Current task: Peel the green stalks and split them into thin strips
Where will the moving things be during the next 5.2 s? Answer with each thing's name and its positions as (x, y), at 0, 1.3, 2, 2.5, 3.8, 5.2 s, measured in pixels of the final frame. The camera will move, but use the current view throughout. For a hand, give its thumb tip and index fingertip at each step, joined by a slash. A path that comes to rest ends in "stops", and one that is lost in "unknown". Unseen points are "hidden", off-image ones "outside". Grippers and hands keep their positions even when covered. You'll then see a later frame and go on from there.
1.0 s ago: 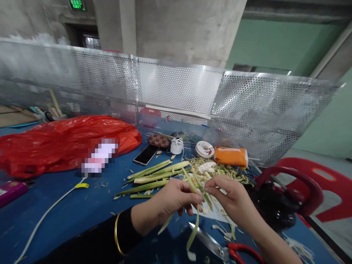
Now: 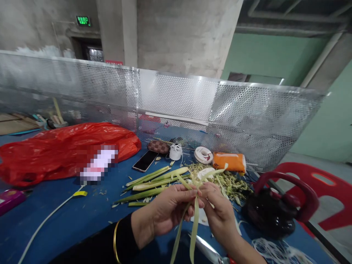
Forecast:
split pale green leaf strips: (197, 192) (198, 199) (191, 188) (191, 185) (189, 195) (192, 198)
left hand: (201, 193)/(200, 197) (203, 207)/(203, 209) (190, 185)/(190, 185) (186, 178)/(190, 181) (192, 187)/(192, 183) (194, 207)/(193, 194)
right hand: (199, 197)/(195, 205) (202, 191)/(202, 200) (193, 197)/(198, 214) (205, 183)/(201, 189) (191, 205)/(195, 220) (195, 197)/(195, 203)

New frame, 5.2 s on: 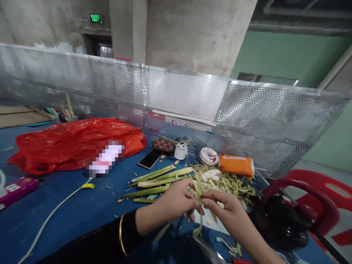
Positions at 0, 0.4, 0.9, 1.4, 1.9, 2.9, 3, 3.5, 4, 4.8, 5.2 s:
split pale green leaf strips: (199, 199) (203, 190) (203, 191) (199, 191) (201, 192) (196, 194) (197, 193) (197, 193) (197, 191) (202, 196) (204, 196)
left hand: (201, 208)/(199, 194) (197, 188)/(197, 179) (207, 197)/(203, 187) (201, 191)/(198, 191) (200, 185)/(200, 188) (203, 193)/(197, 199) (204, 192)/(197, 197) (199, 192)/(199, 194) (199, 191)/(198, 192) (201, 190)/(201, 195) (202, 198)/(203, 195)
right hand: (202, 198)/(201, 204) (205, 189)/(209, 199) (203, 188)/(205, 199) (202, 195)/(203, 204) (208, 198)/(209, 209) (198, 221)/(188, 215) (200, 225)/(188, 215) (205, 227)/(192, 216) (198, 211)/(188, 204) (210, 193)/(210, 201) (207, 190)/(210, 203)

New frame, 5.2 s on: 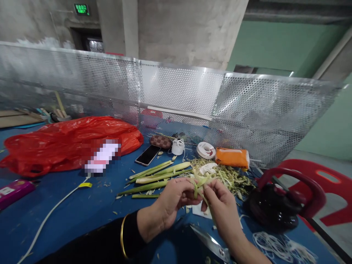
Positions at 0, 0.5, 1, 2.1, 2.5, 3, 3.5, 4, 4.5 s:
split pale green leaf strips: (200, 188) (196, 187) (202, 190) (203, 192) (204, 189) (203, 190) (202, 191) (203, 194) (205, 198)
left hand: (197, 190)/(199, 188) (194, 176)/(192, 174) (204, 193)/(200, 190) (202, 187)/(200, 183) (206, 190)/(196, 186) (199, 189)/(194, 185) (197, 192)/(196, 189) (196, 198)/(201, 201) (199, 204)/(204, 207)
right hand: (203, 183)/(206, 195) (201, 192)/(197, 191) (207, 188)/(202, 191) (213, 195)/(206, 196) (214, 179)/(216, 193) (210, 200)/(217, 209) (206, 193)/(213, 205) (204, 187)/(202, 194) (205, 187)/(210, 198)

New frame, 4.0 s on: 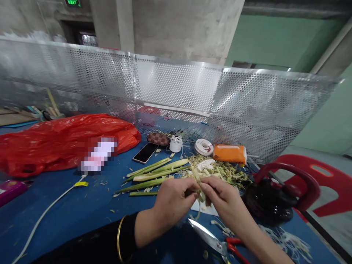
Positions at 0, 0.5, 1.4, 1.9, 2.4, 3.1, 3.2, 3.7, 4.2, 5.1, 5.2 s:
split pale green leaf strips: (200, 190) (202, 195) (208, 215) (204, 215) (199, 191) (186, 182) (186, 182) (186, 179) (191, 181) (190, 177) (192, 176)
left hand: (194, 194)/(198, 197) (196, 201)/(201, 203) (211, 233)/(210, 237) (214, 220)/(214, 231) (201, 196)/(199, 204) (196, 174)/(195, 181) (196, 175)/(195, 182) (193, 170)/(194, 185) (201, 184)/(198, 189) (193, 175)/(187, 171) (194, 178)/(190, 173)
right hand: (201, 184)/(199, 190) (202, 184)/(207, 194) (201, 181)/(204, 189) (198, 181)/(199, 188) (205, 178)/(208, 187) (183, 196)/(185, 208) (185, 195)/(188, 209) (184, 197)/(180, 209) (186, 194)/(183, 208) (197, 197)/(197, 205) (201, 190)/(202, 190)

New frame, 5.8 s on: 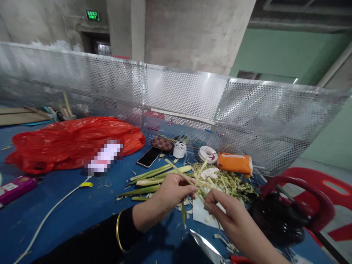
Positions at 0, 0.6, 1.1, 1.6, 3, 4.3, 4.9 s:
split pale green leaf strips: (196, 188) (202, 207) (204, 209) (203, 196) (199, 187) (198, 191) (201, 200)
left hand: (200, 188)/(198, 186) (205, 224)/(208, 235) (211, 230)/(211, 239) (204, 187)/(205, 205) (208, 194)/(206, 187) (203, 188)/(198, 193) (211, 215)/(207, 222)
right hand: (206, 201)/(211, 214) (198, 201)/(201, 209) (202, 196)/(202, 207) (208, 185)/(207, 193) (196, 200)/(190, 204) (204, 200)/(207, 213) (203, 197)/(204, 204)

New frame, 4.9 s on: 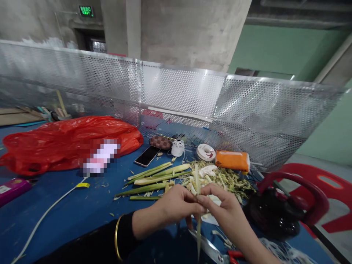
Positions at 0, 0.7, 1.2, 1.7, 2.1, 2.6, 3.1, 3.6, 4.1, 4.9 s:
split pale green leaf strips: (198, 197) (200, 202) (199, 191) (197, 185) (198, 186) (199, 187) (198, 188) (201, 189) (199, 192) (199, 186)
left hand: (208, 212)/(204, 219) (205, 209)/(202, 216) (201, 185)/(203, 197) (201, 185)/(200, 191) (205, 190)/(201, 182) (203, 193)/(201, 185) (203, 192)/(197, 184) (203, 194)/(204, 186) (204, 190)/(202, 199) (201, 185)/(202, 185)
right hand: (200, 194)/(201, 201) (206, 189)/(202, 194) (203, 185)/(205, 196) (223, 186)/(221, 186) (190, 202)/(186, 202) (193, 203)/(187, 204) (191, 204)/(190, 214) (212, 187)/(207, 182) (199, 194)/(201, 205) (204, 191)/(201, 195)

